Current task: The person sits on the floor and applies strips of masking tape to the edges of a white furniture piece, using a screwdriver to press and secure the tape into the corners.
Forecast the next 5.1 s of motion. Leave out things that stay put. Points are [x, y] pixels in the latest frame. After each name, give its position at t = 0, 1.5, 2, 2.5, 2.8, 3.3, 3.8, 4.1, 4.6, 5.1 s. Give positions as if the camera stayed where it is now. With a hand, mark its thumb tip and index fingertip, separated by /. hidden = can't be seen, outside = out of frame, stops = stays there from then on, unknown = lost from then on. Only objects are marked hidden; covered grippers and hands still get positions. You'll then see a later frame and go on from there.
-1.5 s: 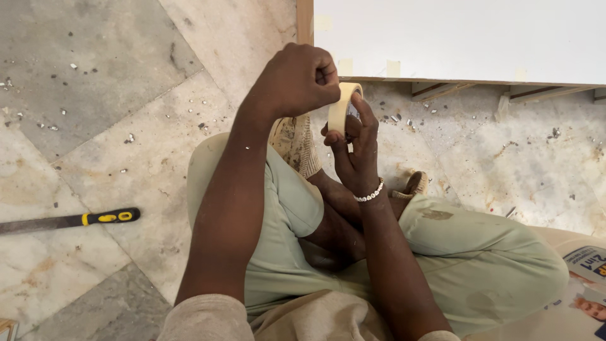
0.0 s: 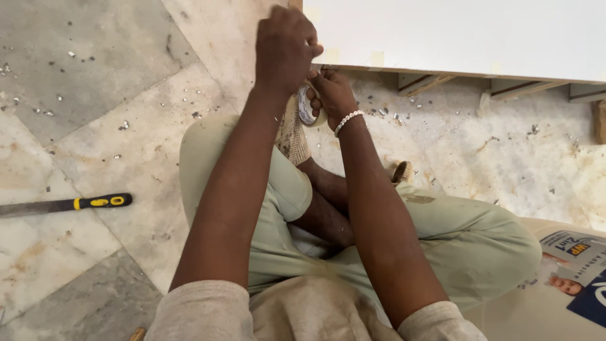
roll of masking tape: [311, 104] [356, 114] [341, 100] [323, 102] [323, 106] [335, 100] [348, 123] [384, 140] [363, 141] [361, 136]
left hand: [321, 51]/[309, 41] [306, 58]/[311, 51] [352, 73]/[339, 65] [354, 57]/[339, 41] [348, 74]/[347, 55] [346, 74]/[347, 55] [343, 74]/[343, 62] [335, 70]/[339, 63] [321, 59]/[346, 28] [320, 54]/[343, 27]
right hand: [311, 72]/[311, 81] [353, 111]/[366, 96] [352, 95]/[381, 70] [338, 80]/[333, 85] [336, 80]/[330, 80] [337, 83]/[334, 87] [345, 115]/[347, 118] [382, 129]/[385, 131] [357, 134]/[365, 133] [356, 139]/[380, 117]

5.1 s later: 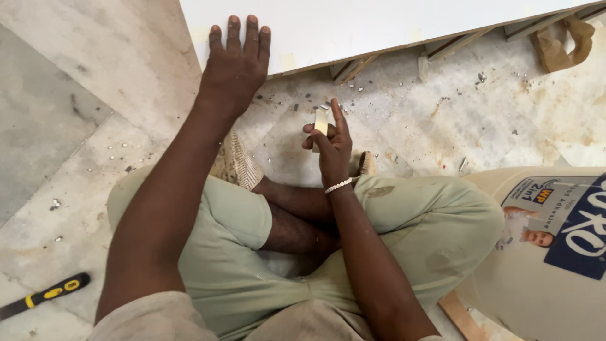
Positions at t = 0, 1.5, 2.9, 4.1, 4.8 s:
roll of masking tape: [320, 127] [293, 100] [291, 94] hidden [331, 110]
left hand: [249, 60]/[262, 25] [303, 45]/[289, 46] [305, 64]/[296, 44] [307, 56]/[297, 16] [294, 43]/[300, 10]
right hand: [315, 132]/[334, 102] [306, 78]/[309, 72] [298, 71]/[291, 68] [302, 68]/[301, 66] [323, 103]/[347, 86]

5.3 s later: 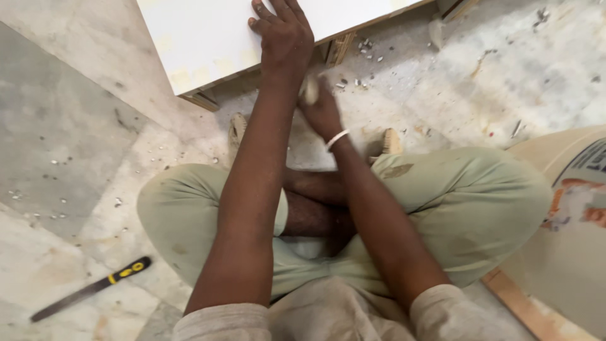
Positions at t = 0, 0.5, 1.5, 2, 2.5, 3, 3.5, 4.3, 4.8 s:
roll of masking tape: [310, 92] [320, 83] [328, 76] [331, 72] [312, 90] [336, 120] [321, 110] [318, 91] [291, 112]
left hand: [288, 23]/outside [286, 26]/outside [286, 25]/outside [286, 25]/outside [286, 21]/outside [275, 32]/outside [254, 68]/[246, 24] [262, 77]/[243, 13] [270, 77]/[247, 12]
right hand: [295, 96]/[320, 62] [302, 88]/[351, 48] [309, 81]/[351, 41] [307, 76]/[350, 37] [297, 92]/[332, 46] [316, 130]/[344, 73] [303, 125]/[315, 73] [304, 102]/[314, 66] [284, 126]/[304, 77]

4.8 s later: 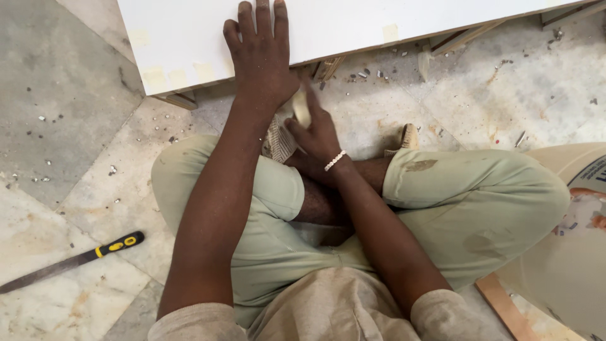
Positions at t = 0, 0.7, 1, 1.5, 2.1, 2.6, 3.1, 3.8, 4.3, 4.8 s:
roll of masking tape: [301, 108] [305, 108] [322, 98] [323, 96] [331, 95] [319, 101] [307, 109] [310, 111] [325, 101] [324, 99]
left hand: [287, 70]/[277, 3] [294, 66]/[285, 2] [295, 66]/[283, 1] [291, 66]/[283, 2] [293, 66]/[285, 3] [294, 67]/[284, 2] [297, 64]/[285, 2] [298, 66]/[286, 3] stops
right hand: [292, 121]/[319, 76] [295, 117]/[331, 70] [311, 104]/[333, 64] [311, 100]/[330, 65] [323, 96]/[360, 61] [311, 106]/[346, 63] [301, 115]/[335, 67] [302, 119]/[329, 72] [311, 106]/[336, 73] [313, 106]/[337, 70]

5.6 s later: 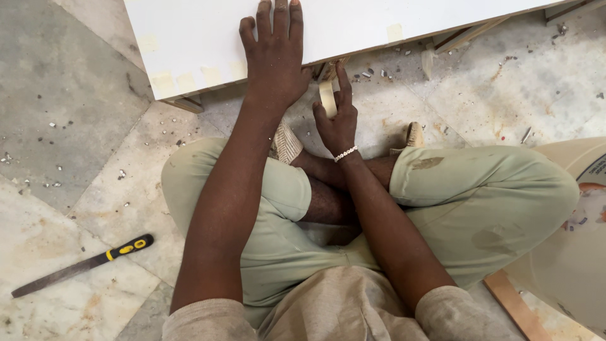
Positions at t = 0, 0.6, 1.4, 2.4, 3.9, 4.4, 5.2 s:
roll of masking tape: [328, 99] [331, 98] [333, 98] [324, 101] [322, 88] [319, 91] [328, 97]
left hand: [303, 65]/[291, 2] [305, 63]/[292, 1] [304, 64]/[293, 2] [304, 66]/[294, 3] [311, 66]/[299, 25] [313, 89]/[306, 76] [323, 52]/[313, 58]
right hand: [319, 101]/[343, 64] [321, 103]/[350, 62] [322, 101]/[343, 67] [317, 107]/[347, 66] [319, 108]/[351, 60] [314, 103]/[348, 55] [341, 93]/[357, 59]

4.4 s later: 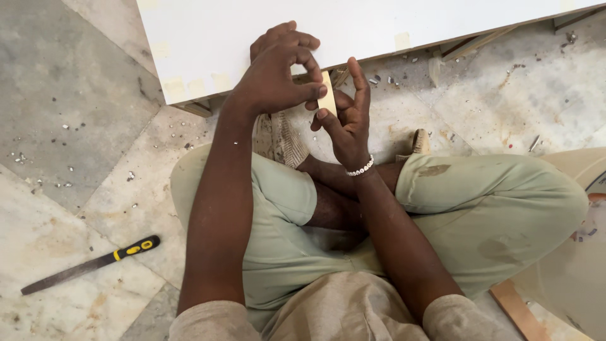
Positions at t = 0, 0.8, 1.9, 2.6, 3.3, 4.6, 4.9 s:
roll of masking tape: [326, 97] [335, 102] [311, 111] [319, 113] [380, 118] [374, 128] [370, 130]
left hand: [320, 94]/[314, 82] [331, 58]/[321, 64] [328, 57]/[310, 48] [330, 72]/[327, 62] [332, 74]/[334, 66] [328, 76]/[336, 66] [342, 81]/[329, 79]
right hand: [321, 108]/[355, 62] [348, 99]/[364, 65] [319, 81]/[319, 88] [326, 84]/[321, 81] [386, 100]/[383, 105] [360, 129]/[355, 128] [351, 137]/[353, 136]

